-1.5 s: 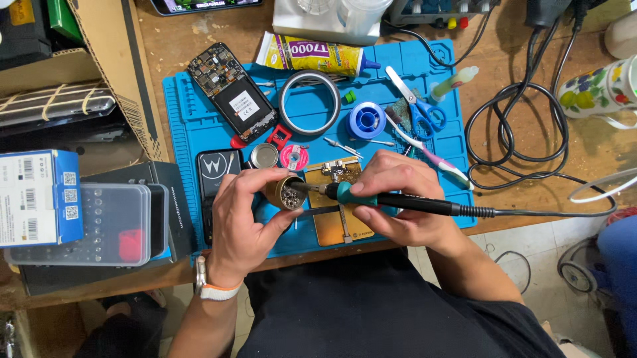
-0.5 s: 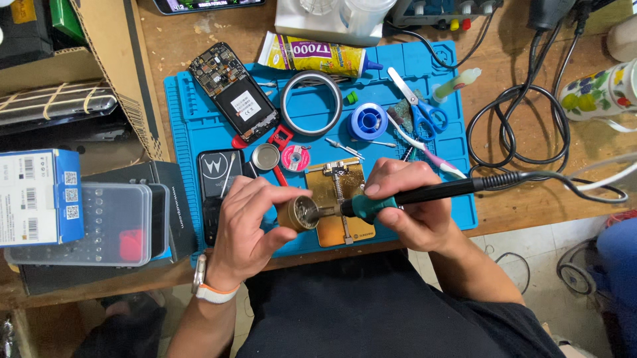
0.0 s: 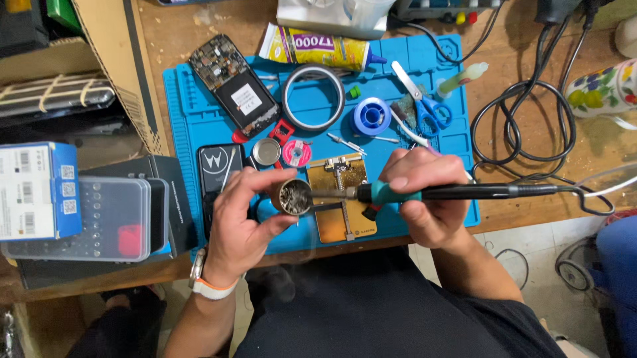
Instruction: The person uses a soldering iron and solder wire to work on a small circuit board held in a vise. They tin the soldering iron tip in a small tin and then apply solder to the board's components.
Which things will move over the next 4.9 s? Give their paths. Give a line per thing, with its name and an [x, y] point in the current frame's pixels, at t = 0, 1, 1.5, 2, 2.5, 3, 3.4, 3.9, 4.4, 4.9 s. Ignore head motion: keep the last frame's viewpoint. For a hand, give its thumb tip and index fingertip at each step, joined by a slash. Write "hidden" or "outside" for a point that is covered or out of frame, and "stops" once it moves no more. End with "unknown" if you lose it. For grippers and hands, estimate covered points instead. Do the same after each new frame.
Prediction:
soldering iron with teal and black handle: [408, 193] [389, 194] [381, 191] [383, 190] [383, 194] [400, 188] [400, 192] [402, 200] [400, 196] [402, 194]
small round tin of tip-cleaning metal wool: [292, 197] [299, 189] [293, 185] [297, 188] [295, 188] [294, 184] [299, 186] [300, 188] [299, 190] [305, 193]
left hand: [300, 221]/[291, 171] [312, 208]/[292, 169] [307, 201]/[286, 166] [311, 206]/[290, 168] [307, 204]/[291, 166] [307, 204]/[289, 165] [305, 200]/[290, 169] [309, 200]/[289, 173] [304, 210]/[293, 173] [310, 214]/[299, 176]
right hand: [403, 207]/[393, 187] [371, 205]/[364, 184] [344, 195]/[346, 180] [352, 194]/[360, 172] [349, 198]/[348, 183] [379, 196]/[376, 179] [382, 200]/[383, 183] [376, 205]/[377, 191] [376, 209]/[374, 194] [379, 208]/[376, 188]

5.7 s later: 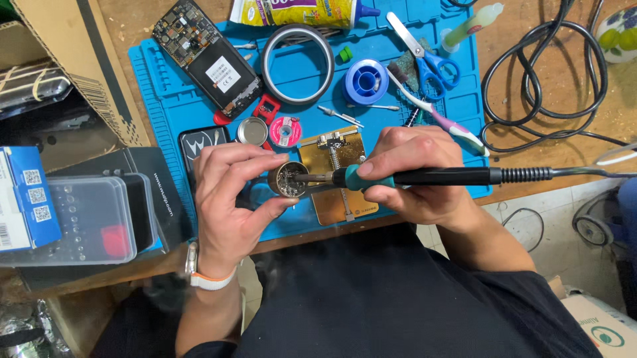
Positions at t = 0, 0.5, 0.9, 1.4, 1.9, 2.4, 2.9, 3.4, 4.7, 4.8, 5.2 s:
soldering iron with teal and black handle: [398, 177] [400, 175] [402, 184] [375, 180] [381, 178] [461, 150] [479, 152] [482, 159] [483, 157] [486, 157] [476, 156]
small round tin of tip-cleaning metal wool: [289, 180] [287, 180] [286, 180] [287, 179] [292, 184] [260, 153] [211, 114] [194, 118] [197, 113] stops
left hand: [292, 200]/[282, 158] [291, 204]/[281, 160] [299, 198]/[277, 164] [304, 196]/[279, 165] [308, 199]/[284, 168] [270, 171]/[249, 133] [234, 114]/[198, 83] [214, 116]/[198, 86] [300, 119]/[293, 123] [305, 117]/[295, 122] [294, 121]/[290, 132]
right hand: [368, 193]/[366, 170] [372, 190]/[370, 167] [373, 194]/[369, 174] [342, 197]/[345, 171] [343, 204]/[365, 168] [457, 153]/[446, 132] [478, 154]/[490, 147] [482, 159]/[491, 156] [486, 157]/[501, 151] [493, 159]/[505, 148] [496, 169]/[483, 145]

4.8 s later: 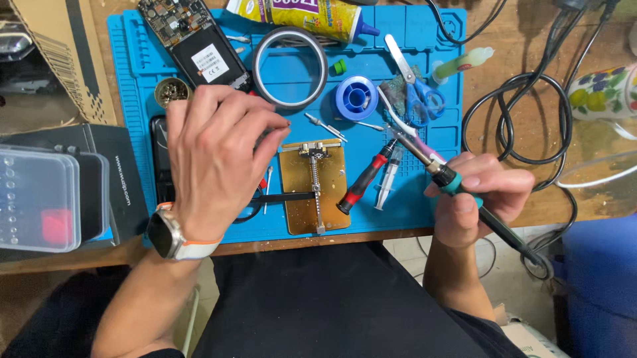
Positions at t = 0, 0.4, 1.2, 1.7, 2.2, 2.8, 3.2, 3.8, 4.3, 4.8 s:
soldering iron with teal and black handle: [458, 191] [449, 188] [368, 183] [388, 190] [406, 184] [400, 192] [412, 189] [411, 196] [428, 218] [387, 209]
pink spool of copper desoldering wick: hidden hidden hidden hidden hidden hidden [331, 209] [326, 198] [323, 161] [322, 164]
left hand: [289, 122]/[279, 126] [278, 125]/[272, 136] [335, 201]/[318, 201] [334, 203]/[327, 206] [330, 208]/[325, 212] [332, 209]/[334, 201] [312, 227]/[323, 220] [310, 201]/[317, 206] [319, 150]/[311, 169] [318, 152]/[312, 167]
right hand: [464, 194]/[476, 184] [466, 204]/[457, 179] [326, 199]/[343, 189] [340, 193]/[370, 185] [354, 191]/[393, 185] [342, 203]/[383, 194] [356, 207]/[401, 187] [410, 221]/[395, 196] [417, 224]/[436, 205] [379, 216]/[390, 198]

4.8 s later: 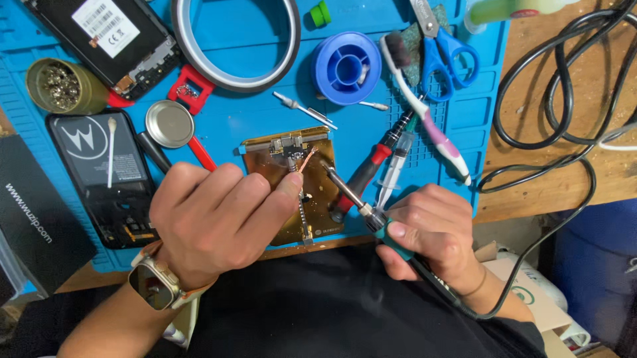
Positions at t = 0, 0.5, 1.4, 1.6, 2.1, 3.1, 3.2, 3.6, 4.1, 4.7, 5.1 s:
soldering iron with teal and black handle: [394, 240] [385, 234] [385, 232] [380, 230] [378, 229] [379, 228] stops
left hand: [294, 170]/[289, 185] [295, 172]/[287, 188] [297, 171]/[281, 190] [299, 171]/[279, 191] [299, 173]/[285, 188] [299, 167]/[283, 187] [299, 167]/[283, 188] [299, 166]/[279, 196] [301, 169]/[289, 185] [297, 162]/[272, 196] [298, 161]/[275, 193]
right hand: [383, 244]/[399, 228] [373, 240]/[389, 222] [370, 235]/[380, 219] [370, 233]/[374, 217] [367, 234]/[375, 217] [370, 234]/[380, 221] [369, 231]/[379, 217] [369, 232]/[381, 219] [368, 232]/[382, 218] [371, 235]/[387, 221] [368, 233]/[381, 221]

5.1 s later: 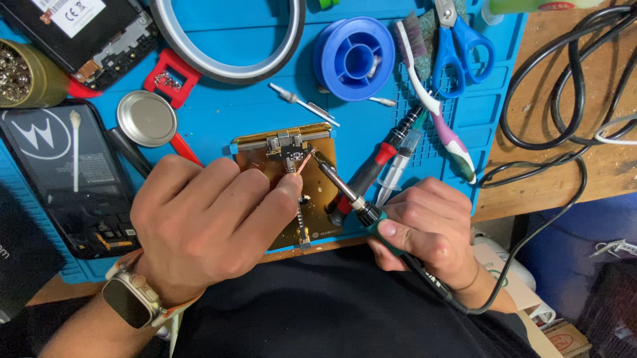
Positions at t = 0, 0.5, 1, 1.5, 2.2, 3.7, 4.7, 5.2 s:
left hand: [298, 166]/[272, 202] [299, 175]/[287, 191] [302, 174]/[289, 190] [300, 171]/[289, 190] [302, 174]/[287, 193] [305, 178]/[291, 190] [300, 179]/[295, 186] [302, 176]/[297, 189]
right hand: [371, 241]/[386, 228] [373, 238]/[389, 227] [372, 240]/[389, 227] [372, 238]/[388, 228] [372, 239]/[389, 226] [374, 228]/[386, 227] [373, 231]/[385, 226] [371, 234]/[383, 228]

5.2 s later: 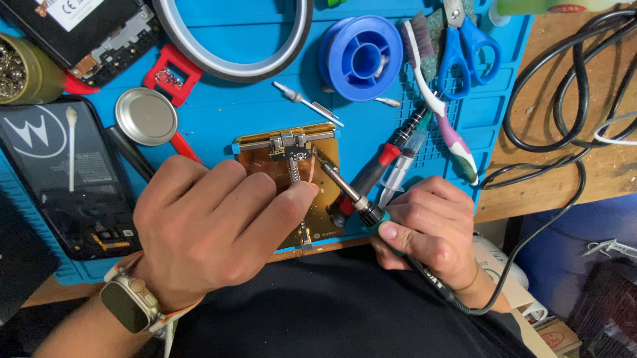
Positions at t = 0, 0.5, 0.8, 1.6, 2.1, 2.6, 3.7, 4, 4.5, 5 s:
pink spool of copper desoldering wick: [312, 170] [312, 171] [313, 170] [306, 188] [305, 181] [304, 174] [304, 163] stops
left hand: [308, 177]/[302, 190] [307, 178]/[303, 189] [309, 181]/[300, 190] [305, 194]/[287, 215] [306, 202]/[287, 217] [314, 203]/[282, 180] [314, 214]/[292, 182] stops
right hand: [375, 235]/[387, 229] [376, 238]/[390, 229] [378, 236]/[391, 230] [377, 250]/[391, 240] [378, 251]/[388, 239] [376, 240]/[390, 234] [376, 239]/[394, 230] [376, 237]/[393, 234] [375, 238]/[391, 233] [380, 233]/[391, 233]

